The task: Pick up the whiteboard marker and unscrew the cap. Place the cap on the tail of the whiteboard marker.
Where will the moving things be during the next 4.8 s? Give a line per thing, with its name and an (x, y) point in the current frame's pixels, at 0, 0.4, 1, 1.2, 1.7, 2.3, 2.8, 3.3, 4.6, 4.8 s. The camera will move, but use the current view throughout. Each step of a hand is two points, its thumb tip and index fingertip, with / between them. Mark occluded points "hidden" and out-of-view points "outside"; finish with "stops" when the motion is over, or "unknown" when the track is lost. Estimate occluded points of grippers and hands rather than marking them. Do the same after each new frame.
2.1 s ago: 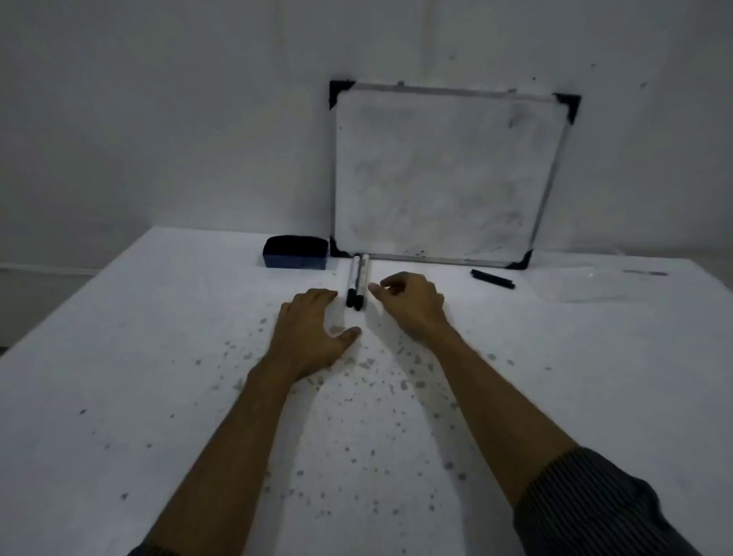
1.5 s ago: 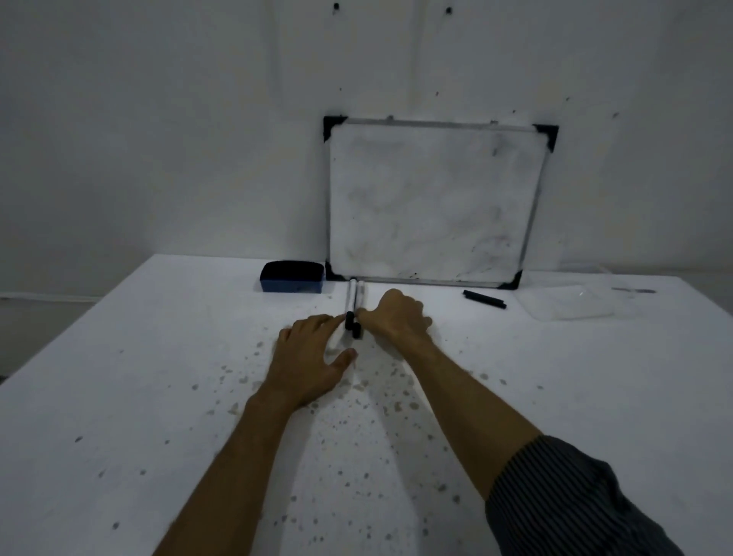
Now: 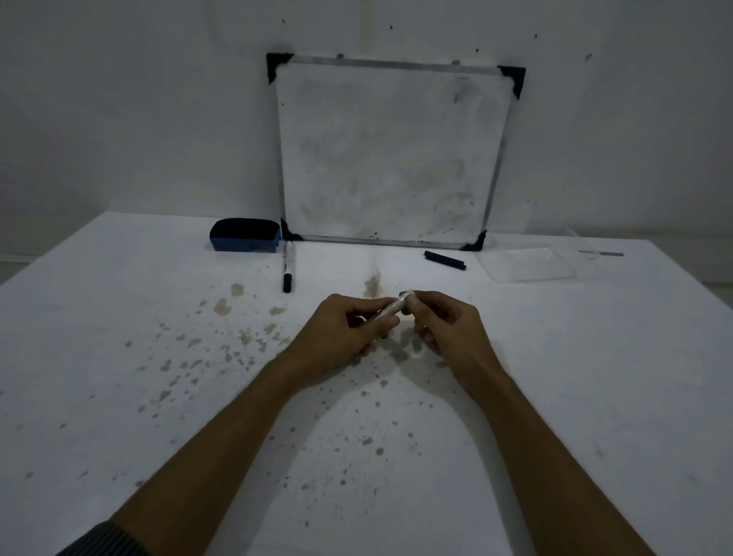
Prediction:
white marker with red label and black cap: (380, 316) (396, 324) (394, 319) (399, 324) (402, 326) (338, 316) (377, 317) (359, 278) (339, 278) (349, 290)
dark used ink cartridge: hidden hidden hidden hidden hidden hidden hidden hidden (417, 303) (441, 297)
left hand: (393, 316)/(398, 295) (399, 325)/(406, 310) (395, 323)/(400, 303) (395, 319)/(408, 335) (396, 322)/(409, 337) (352, 285)/(366, 305) (383, 306)/(377, 316) (368, 276)/(367, 271) (340, 266)/(356, 288) (354, 280)/(359, 302)
right hand: (416, 297)/(404, 300) (425, 292)/(420, 337) (419, 288)/(416, 327) (420, 296)/(416, 326) (419, 293)/(408, 332) (395, 312)/(398, 301) (398, 299)/(392, 282) (410, 285)/(402, 283) (428, 307)/(409, 302) (457, 302)/(448, 298)

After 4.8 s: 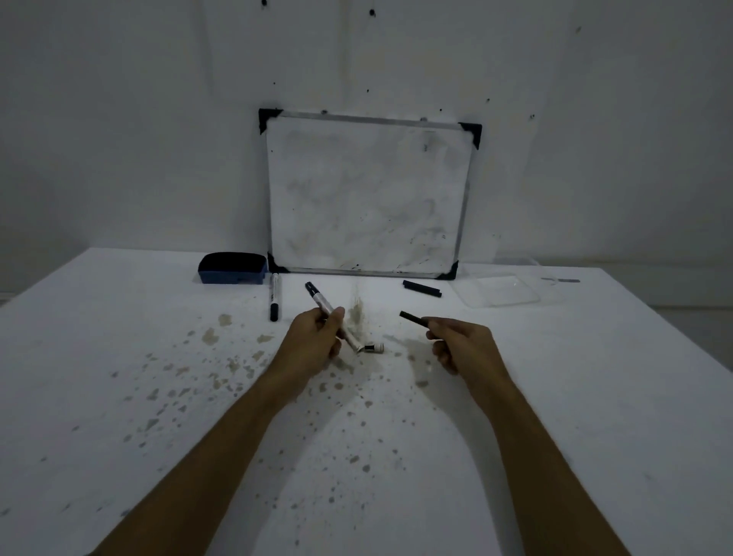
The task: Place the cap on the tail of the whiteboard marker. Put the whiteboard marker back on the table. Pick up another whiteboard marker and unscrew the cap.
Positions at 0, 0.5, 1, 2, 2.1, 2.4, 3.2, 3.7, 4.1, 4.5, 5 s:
white marker with red label and black cap: (333, 316) (335, 330) (342, 356) (342, 356) (342, 356) (342, 356) (357, 357) (361, 363) (343, 312) (358, 318) (362, 329)
dark used ink cartridge: (419, 321) (403, 331) (499, 303) (488, 287) stops
black refill ink cartridge: (420, 290) (420, 290) (420, 290) (420, 290) (420, 290) (420, 290) (413, 293) (398, 324) (411, 301) (398, 303) (401, 309)
left hand: (339, 307)/(343, 327) (349, 335)/(333, 346) (466, 328)/(446, 307) (470, 331)/(457, 314) (462, 323)/(455, 309) (354, 322)/(382, 315) (352, 353)/(361, 337) (368, 369)/(362, 352) (337, 297)/(360, 321) (359, 314)/(370, 300) (367, 326)/(377, 311)
right hand: (433, 325)/(425, 322) (416, 334)/(414, 329) (514, 308)/(509, 308) (503, 259)/(498, 259) (490, 276)/(484, 275) (426, 314)/(422, 306) (419, 292)/(421, 296) (410, 322)/(405, 318) (426, 304)/(419, 303) (413, 307)/(404, 309) (415, 305)/(418, 288)

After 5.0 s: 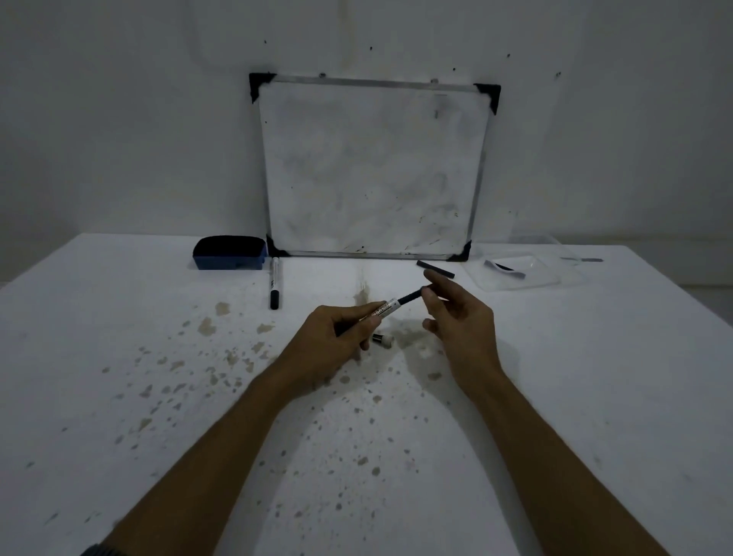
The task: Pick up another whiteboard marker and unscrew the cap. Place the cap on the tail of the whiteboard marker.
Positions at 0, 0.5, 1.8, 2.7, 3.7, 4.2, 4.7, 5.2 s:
white marker with red label and black cap: (369, 318) (360, 305) (371, 317) (369, 303) (301, 281) stops
white marker with black cap and black tail: (274, 283) (274, 283) (274, 283) (274, 283) (274, 283) (274, 280) (294, 275) (354, 331)
small white marker end plug: (381, 340) (381, 340) (398, 299) hidden hidden hidden hidden hidden
small black marker end plug: hidden hidden hidden hidden hidden hidden (252, 234) (357, 288)
left hand: (374, 316)/(384, 298) (363, 302)/(370, 282) (370, 312)/(383, 299) (361, 304)/(371, 296) (234, 302)/(245, 290) (230, 301)/(239, 286) (248, 282)/(257, 275) (354, 300)/(371, 307)
right hand: (427, 291)/(429, 273) (397, 310)/(395, 298) (408, 299)/(400, 295) (383, 306)/(380, 298) (294, 268)/(310, 274) (264, 281)/(291, 283) (293, 273)/(298, 290) (351, 335)/(347, 346)

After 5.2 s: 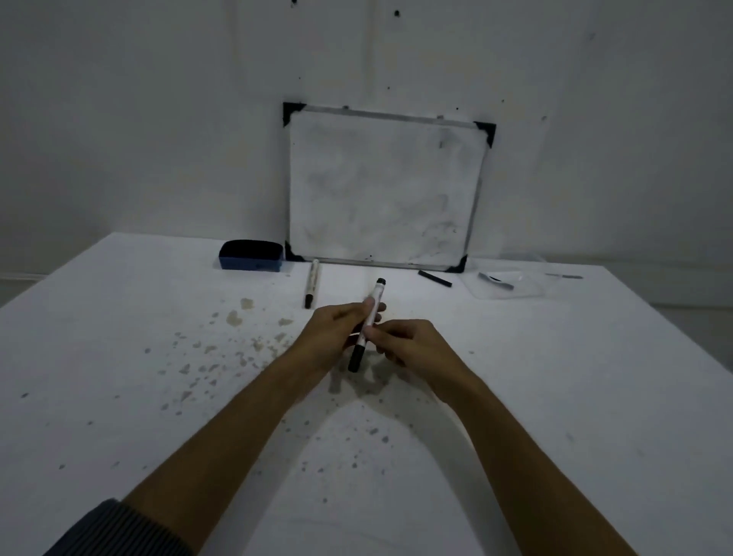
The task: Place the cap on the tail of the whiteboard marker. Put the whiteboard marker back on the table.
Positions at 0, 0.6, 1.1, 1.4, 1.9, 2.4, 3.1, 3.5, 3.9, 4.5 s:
white marker with black cap and black tail: (368, 324) (376, 307) (395, 326) (399, 332) (397, 328) (375, 320) (387, 321) (380, 286) (371, 287) (345, 281)
small black marker end plug: (381, 281) (395, 289) hidden hidden hidden (410, 307) (373, 348) stops
left hand: (369, 297)/(382, 305) (380, 296)/(386, 317) (399, 320)/(402, 310) (397, 322)/(404, 331) (400, 323)/(409, 318) (377, 309)/(380, 331) (393, 314)/(398, 307) (383, 289)/(380, 286) (385, 293)/(392, 296) (354, 282)/(368, 304)
right hand: (367, 326)/(362, 337) (413, 293)/(404, 301) (419, 294)/(417, 335) (417, 302)/(412, 329) (418, 304)/(411, 331) (420, 290)/(418, 323) (411, 304)/(403, 298) (418, 294)/(411, 296) (413, 299)/(395, 305) (415, 307)/(405, 311)

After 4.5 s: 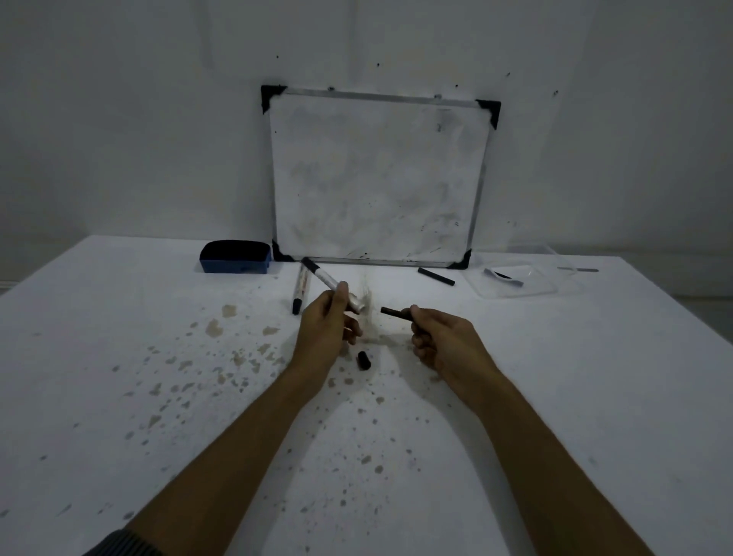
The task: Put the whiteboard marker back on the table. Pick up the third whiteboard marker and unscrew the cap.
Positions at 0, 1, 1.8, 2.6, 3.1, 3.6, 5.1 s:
white marker with black cap and black tail: (333, 284) (394, 323) (394, 323) (397, 318) (377, 283) (340, 298) (332, 292)
small black marker end plug: (363, 360) (363, 360) (363, 360) (363, 360) (363, 360) (363, 360) (368, 337)
dark used ink cartridge: (401, 314) (517, 274) hidden (501, 282) stops
black refill ink cartridge: (435, 276) (435, 276) (435, 276) (435, 278) (422, 293) (387, 304) hidden
left hand: (343, 285)/(360, 310) (483, 321)/(472, 304) (483, 306)/(480, 296) (409, 319)/(388, 313) (376, 284)/(377, 293) (339, 296)/(354, 302) (330, 292)/(344, 291)
right hand: (413, 311)/(402, 316) (527, 281)/(525, 282) (496, 256)/(494, 258) (443, 284)/(445, 288) (435, 305)/(431, 306) (409, 315)/(403, 308) (370, 334)/(369, 329)

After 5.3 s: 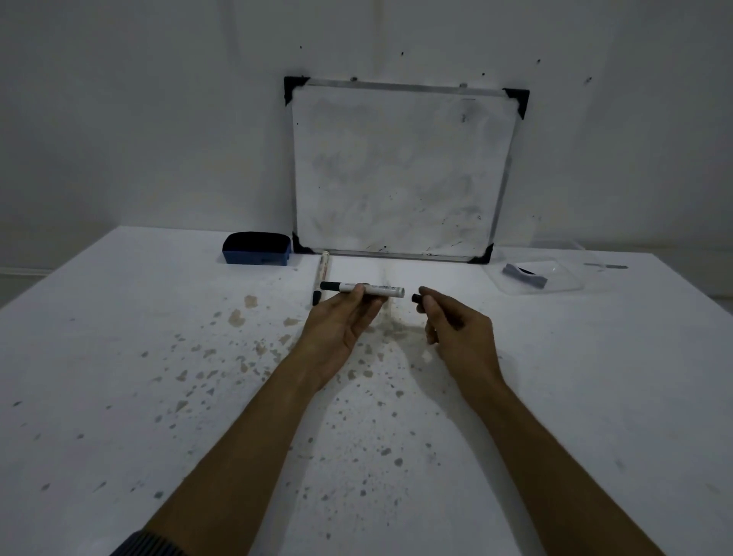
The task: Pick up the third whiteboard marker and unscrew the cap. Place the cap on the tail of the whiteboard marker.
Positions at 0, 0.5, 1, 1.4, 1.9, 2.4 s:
white marker with black cap and black tail: (362, 289) (371, 292) (367, 294) (386, 297) (361, 298) (344, 260)
small black marker end plug: (417, 298) (417, 298) (414, 299) (396, 286) (376, 271) hidden
left hand: (361, 289)/(375, 289) (371, 291)/(379, 289) (371, 294)/(379, 291) (394, 294)/(390, 288) (364, 302)/(355, 290) (336, 278)/(332, 282)
right hand: (430, 301)/(425, 289) (428, 300)/(427, 290) (418, 304)/(421, 289) (429, 298)/(425, 292) (403, 291)/(405, 287) (394, 315)/(405, 300)

